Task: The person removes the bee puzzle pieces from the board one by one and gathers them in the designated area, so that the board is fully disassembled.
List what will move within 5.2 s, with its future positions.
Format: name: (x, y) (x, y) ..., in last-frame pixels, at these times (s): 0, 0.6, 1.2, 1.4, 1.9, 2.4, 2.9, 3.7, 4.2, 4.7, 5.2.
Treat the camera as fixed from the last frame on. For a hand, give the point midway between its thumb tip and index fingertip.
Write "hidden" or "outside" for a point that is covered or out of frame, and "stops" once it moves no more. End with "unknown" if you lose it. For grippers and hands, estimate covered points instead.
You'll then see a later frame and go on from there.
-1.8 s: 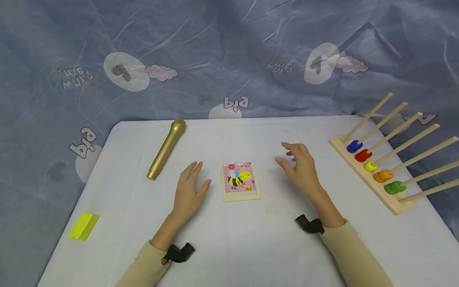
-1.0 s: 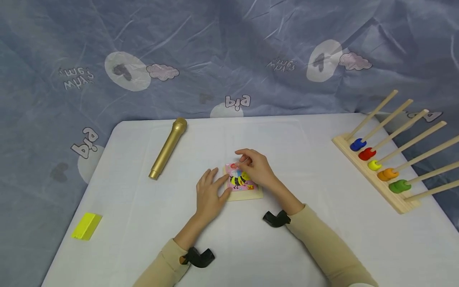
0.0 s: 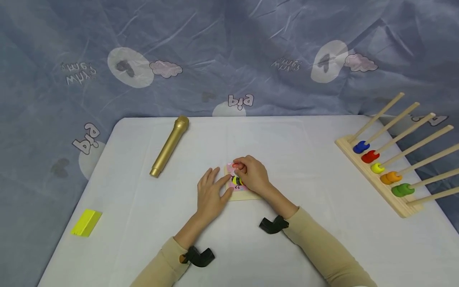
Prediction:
pink corner puzzle piece with red flower: (232, 168) (232, 167) (232, 166) (233, 165) (263, 150) (273, 151) stops
right hand: (239, 167) (240, 167) (239, 167) (240, 164) (271, 148) (281, 149) (280, 151) (283, 150) (262, 153) (244, 162) (245, 164)

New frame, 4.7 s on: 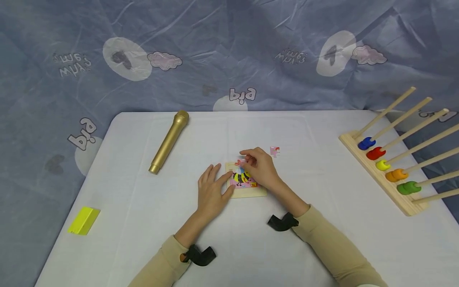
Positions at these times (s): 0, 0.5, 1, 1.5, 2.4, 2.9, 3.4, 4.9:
pink edge puzzle piece with bee wing tip: (241, 163) (241, 163) (241, 163) (242, 162) (243, 160) (276, 147) (285, 148) (285, 150)
right hand: (246, 159) (247, 161) (248, 162) (249, 162) (252, 158) (284, 145) (295, 145) (296, 147)

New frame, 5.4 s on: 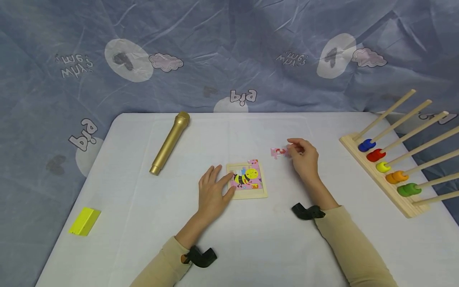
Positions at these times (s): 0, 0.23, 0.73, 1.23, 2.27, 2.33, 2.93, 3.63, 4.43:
pink corner puzzle piece with bee antennae: (254, 163) (254, 163) (254, 163) (254, 163) (254, 163) (254, 163) (254, 164) (263, 160) (304, 148)
right hand: (294, 144) (278, 149) (265, 156) (263, 158) (260, 164) (260, 164) (260, 164) (269, 158) (312, 145)

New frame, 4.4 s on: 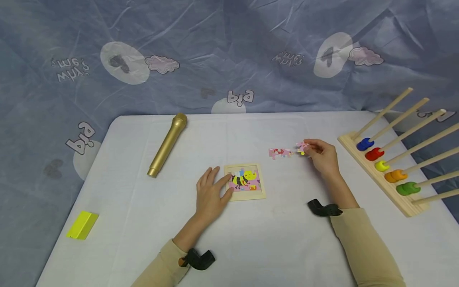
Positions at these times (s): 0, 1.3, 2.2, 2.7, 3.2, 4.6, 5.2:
right hand: (310, 145) (307, 150) (312, 144) (263, 158) (241, 167) (240, 176) (241, 175)

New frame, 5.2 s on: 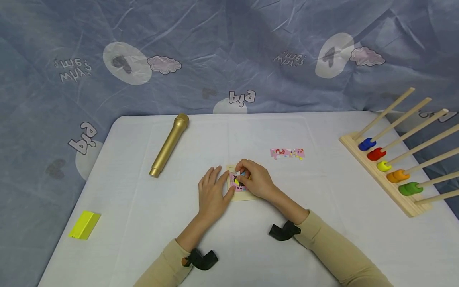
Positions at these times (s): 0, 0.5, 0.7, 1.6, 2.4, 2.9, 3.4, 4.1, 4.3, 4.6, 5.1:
pink puzzle piece with bee tail: (236, 177) (237, 176) (240, 173) (279, 158) (278, 161) stops
right hand: (242, 175) (244, 172) (248, 168) (287, 155) (286, 159) (285, 161) (286, 162) (288, 158) (290, 155) (281, 157) (252, 172)

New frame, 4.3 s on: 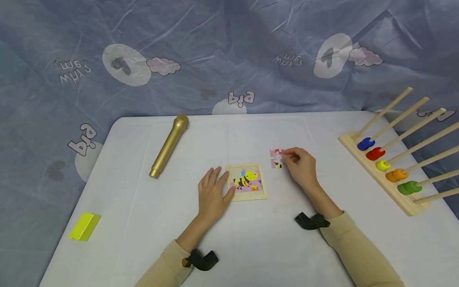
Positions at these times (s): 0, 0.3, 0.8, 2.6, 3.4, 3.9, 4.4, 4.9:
puzzle piece with blue wing and striped bee body: (245, 175) (245, 175) (245, 175) (245, 176) (244, 177) (247, 167) (284, 158) (290, 160)
right hand: (289, 155) (280, 158) (252, 172) (250, 176) (251, 175) (255, 165) (292, 156) (299, 160)

